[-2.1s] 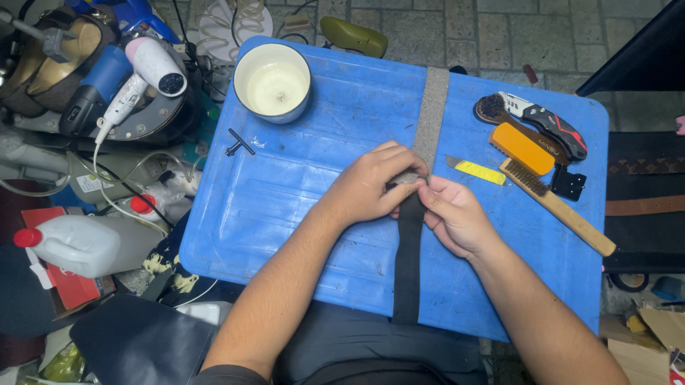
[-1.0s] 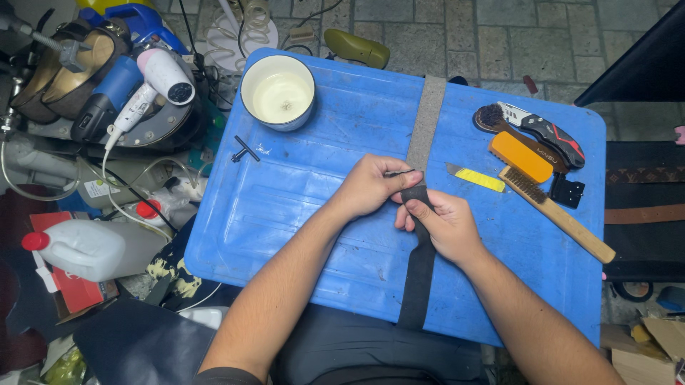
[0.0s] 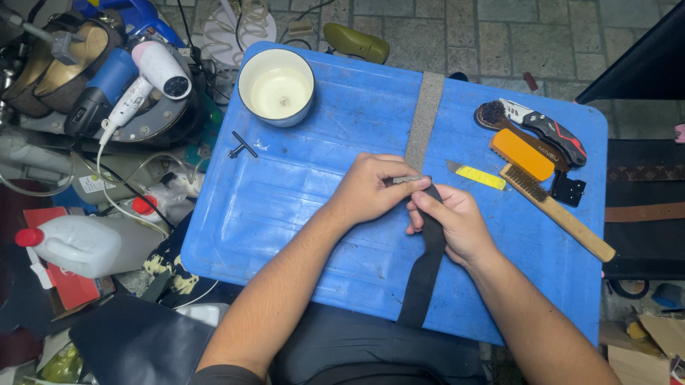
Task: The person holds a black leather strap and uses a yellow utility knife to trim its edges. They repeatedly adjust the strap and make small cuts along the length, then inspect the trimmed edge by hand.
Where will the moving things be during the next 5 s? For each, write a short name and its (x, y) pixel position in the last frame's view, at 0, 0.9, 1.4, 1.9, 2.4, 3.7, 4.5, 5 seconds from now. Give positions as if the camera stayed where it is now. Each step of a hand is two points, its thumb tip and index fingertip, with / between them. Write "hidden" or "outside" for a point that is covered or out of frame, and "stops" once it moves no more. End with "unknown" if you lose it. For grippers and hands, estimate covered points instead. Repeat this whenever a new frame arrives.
left hand: (423, 185)/(422, 182) (425, 196)/(425, 185) (410, 202)/(428, 185) (422, 187)/(430, 178) (427, 175)/(427, 180) (354, 167)/(384, 146) (401, 197)/(403, 185) (406, 196)/(400, 188)
right hand: (418, 196)/(412, 205) (431, 200)/(406, 206) (433, 215)/(400, 204) (422, 193)/(416, 209) (416, 198)/(416, 223) (410, 205)/(394, 196) (414, 202)/(402, 198) (415, 199)/(406, 206)

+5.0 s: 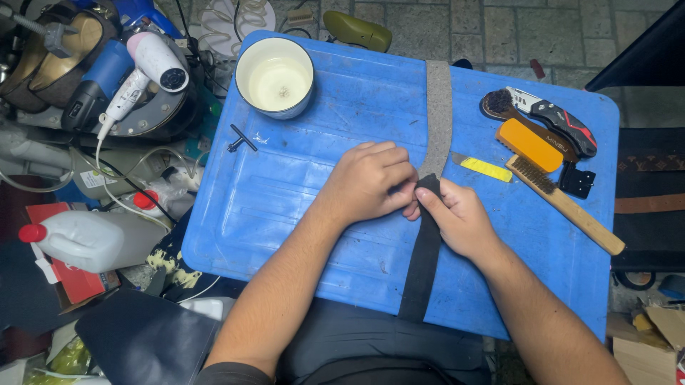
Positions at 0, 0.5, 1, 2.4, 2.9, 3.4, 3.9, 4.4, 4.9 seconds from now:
black and grey leather strap: (428, 188) (430, 196) (429, 204) (428, 187) (426, 189) (425, 191) (425, 189) (425, 186) (426, 181)
left hand: (411, 189)/(405, 182) (415, 204)/(408, 191) (414, 197)/(413, 192) (412, 157)/(394, 164) (418, 179)/(424, 167) (417, 182)/(417, 169) (417, 186)/(415, 175) (420, 182)/(423, 166) (426, 170)/(413, 143)
right hand: (420, 192)/(411, 199) (421, 205)/(421, 217) (421, 219)/(416, 224) (433, 187)/(427, 176) (433, 188)/(432, 174) (427, 190)/(429, 176) (425, 191)/(426, 182) (424, 191)/(425, 181) (440, 179)/(443, 167)

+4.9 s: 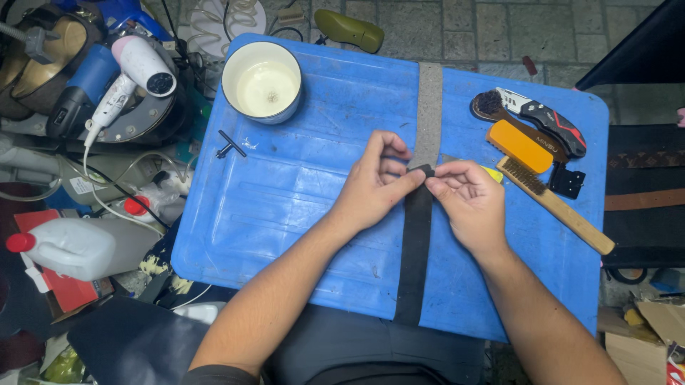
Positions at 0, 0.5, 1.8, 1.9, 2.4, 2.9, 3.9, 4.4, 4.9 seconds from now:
black and grey leather strap: (420, 186) (404, 187) (410, 194) stops
yellow utility knife blade: (488, 172) (466, 171) (449, 200) (448, 200) (450, 200) (456, 196) (452, 202) (449, 191) (450, 199)
left hand: (419, 175)/(405, 147) (403, 184)/(401, 162) (419, 199)/(420, 166) (420, 199)/(420, 167) (418, 197)/(421, 164) (419, 198)/(421, 166) (420, 194)/(419, 160) stops
right hand: (433, 184)/(436, 171) (456, 179)/(460, 159) (434, 211)/(430, 187) (434, 209)/(430, 188) (432, 208)/(430, 187) (438, 200)/(432, 181) (432, 205)/(431, 185) (444, 197)/(438, 180) (431, 206)/(433, 183)

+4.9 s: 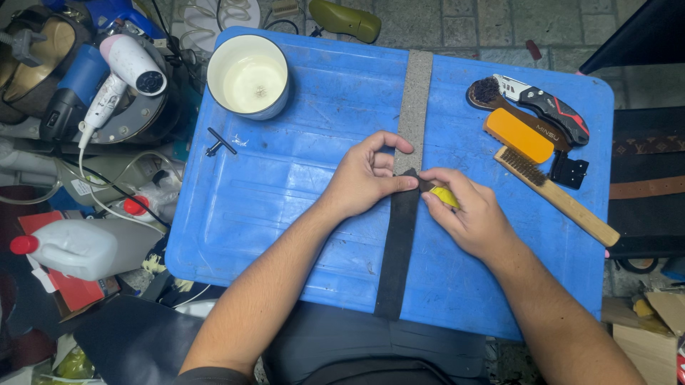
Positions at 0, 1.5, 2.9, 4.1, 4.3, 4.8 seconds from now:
yellow utility knife blade: (441, 194) (439, 191) (440, 190) (438, 188) (437, 187) (451, 182)
right hand: (425, 200)/(427, 175) (427, 200)/(425, 177) (426, 197)/(425, 172) (429, 192)/(427, 173) (430, 191)/(426, 173) (439, 184)/(444, 158)

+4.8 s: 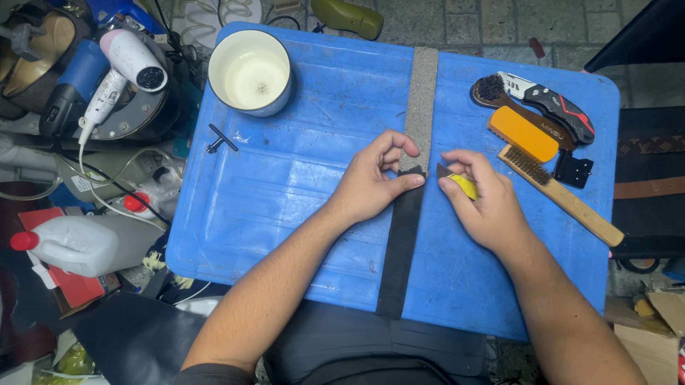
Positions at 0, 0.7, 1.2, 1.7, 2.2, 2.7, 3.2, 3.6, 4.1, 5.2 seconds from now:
black and grey leather strap: (410, 181) (425, 182) (428, 185) (425, 187) (426, 187) (429, 186) (428, 188) (425, 187) (425, 187) (437, 177)
yellow utility knife blade: (460, 183) (443, 170) stops
left hand: (421, 181)/(415, 155) (427, 189)/(428, 168) (425, 187)/(424, 177) (423, 192)/(415, 186) (424, 187)/(415, 182) (425, 185)/(425, 169) (424, 179)/(426, 175) (421, 166)/(427, 172) (424, 172)/(429, 166) (429, 201)/(431, 146)
right hand: (443, 182)/(449, 156) (438, 191)/(437, 178) (431, 192)/(433, 179) (428, 197)/(428, 184) (433, 194)/(430, 183) (436, 191)/(437, 179) (436, 192)/(435, 182) (439, 194)/(434, 180) (439, 192)/(434, 178) (453, 176)/(453, 161)

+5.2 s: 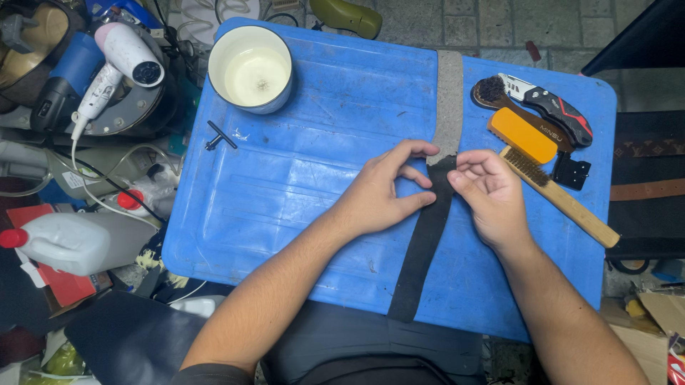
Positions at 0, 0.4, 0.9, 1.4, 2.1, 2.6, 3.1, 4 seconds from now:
black and grey leather strap: (440, 176) (440, 180) (401, 170) (406, 177) (429, 182) (432, 182) stops
yellow utility knife blade: (456, 169) (456, 169) (459, 172) (451, 173) (471, 187) (475, 186) (473, 187) (466, 183)
left hand: (432, 200)/(435, 145) (426, 215)/(438, 142) (400, 158)/(401, 132) (410, 168)/(406, 131) (428, 179)/(423, 144) (428, 178)/(421, 146) (430, 177)/(421, 148) (430, 176)/(412, 163)
right hand: (455, 176)/(456, 160) (452, 181)/(455, 160) (456, 187)/(452, 157) (455, 181)/(453, 165) (439, 190)/(447, 166) (441, 188)/(443, 164) stops

